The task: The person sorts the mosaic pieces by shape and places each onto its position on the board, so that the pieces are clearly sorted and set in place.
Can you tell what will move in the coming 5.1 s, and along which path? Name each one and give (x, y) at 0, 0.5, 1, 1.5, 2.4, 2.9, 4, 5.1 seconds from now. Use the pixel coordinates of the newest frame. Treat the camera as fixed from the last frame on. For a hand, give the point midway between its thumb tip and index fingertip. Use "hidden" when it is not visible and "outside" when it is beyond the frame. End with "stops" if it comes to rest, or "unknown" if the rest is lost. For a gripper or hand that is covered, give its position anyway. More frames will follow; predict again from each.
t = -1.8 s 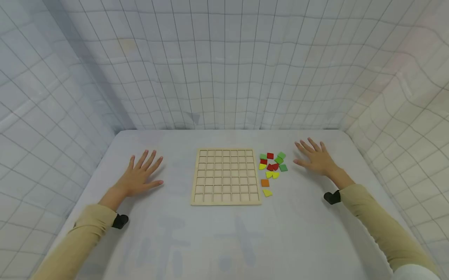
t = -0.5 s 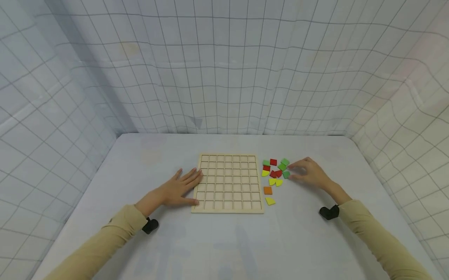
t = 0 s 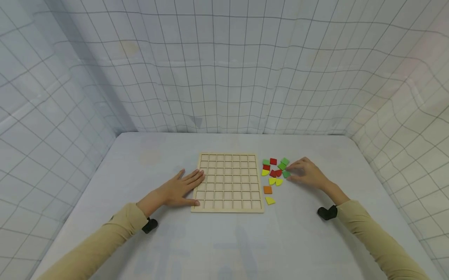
dark green square tile: (286, 174) (286, 174) (286, 175) (286, 175) (284, 171) (276, 167) (259, 159) (251, 158)
right hand: (280, 175) (281, 175) (281, 175) (281, 176) (280, 172) (270, 169) (253, 160) (245, 159)

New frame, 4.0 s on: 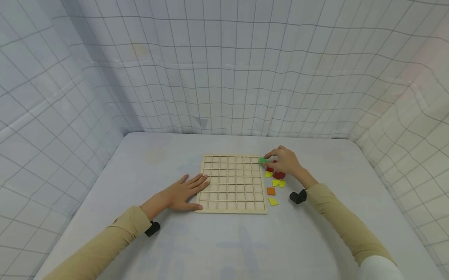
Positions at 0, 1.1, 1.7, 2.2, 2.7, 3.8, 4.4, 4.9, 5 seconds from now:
right hand: (257, 162) (249, 160) (249, 160) (249, 160) (256, 160) (280, 162) (285, 165) stops

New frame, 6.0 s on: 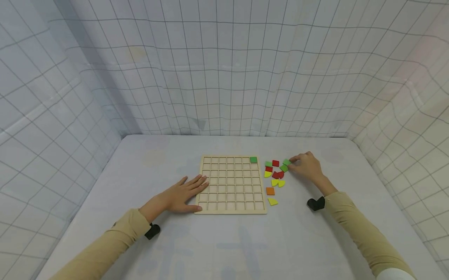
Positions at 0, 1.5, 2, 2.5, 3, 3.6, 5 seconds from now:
light green square tile: (287, 163) (268, 158) (260, 158) (253, 158) (249, 159) stops
right hand: (283, 164) (264, 160) (254, 160) (248, 160) (243, 160) (241, 160) (249, 159)

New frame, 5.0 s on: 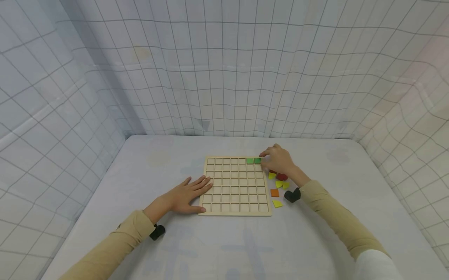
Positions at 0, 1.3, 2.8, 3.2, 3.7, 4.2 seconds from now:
red square tile: hidden (280, 165) (280, 164) (280, 162) (276, 160) (266, 160)
right hand: (253, 160) (276, 164) (274, 166) (274, 163) (270, 161) (260, 161)

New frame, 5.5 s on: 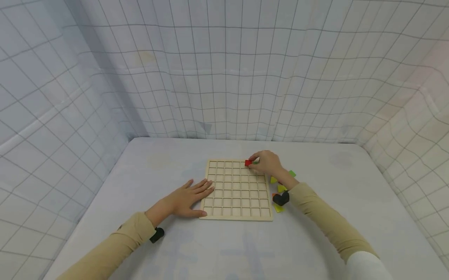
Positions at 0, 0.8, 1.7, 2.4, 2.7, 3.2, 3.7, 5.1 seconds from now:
right hand: (242, 163) (237, 164) (238, 164) (248, 163) (255, 162) (264, 164) (267, 168) (267, 169)

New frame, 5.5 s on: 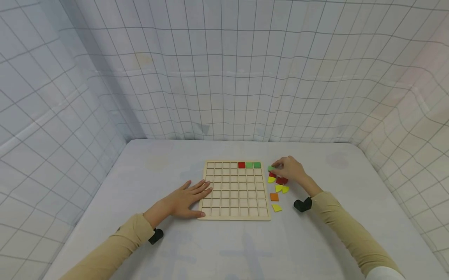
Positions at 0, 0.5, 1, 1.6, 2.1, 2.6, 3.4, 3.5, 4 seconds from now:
light green square tile: (272, 169) (271, 168) (267, 166) (258, 164) (249, 163) (239, 163) (234, 164) stops
right hand: (265, 169) (264, 169) (261, 167) (251, 165) (241, 164) (231, 163) (227, 165) stops

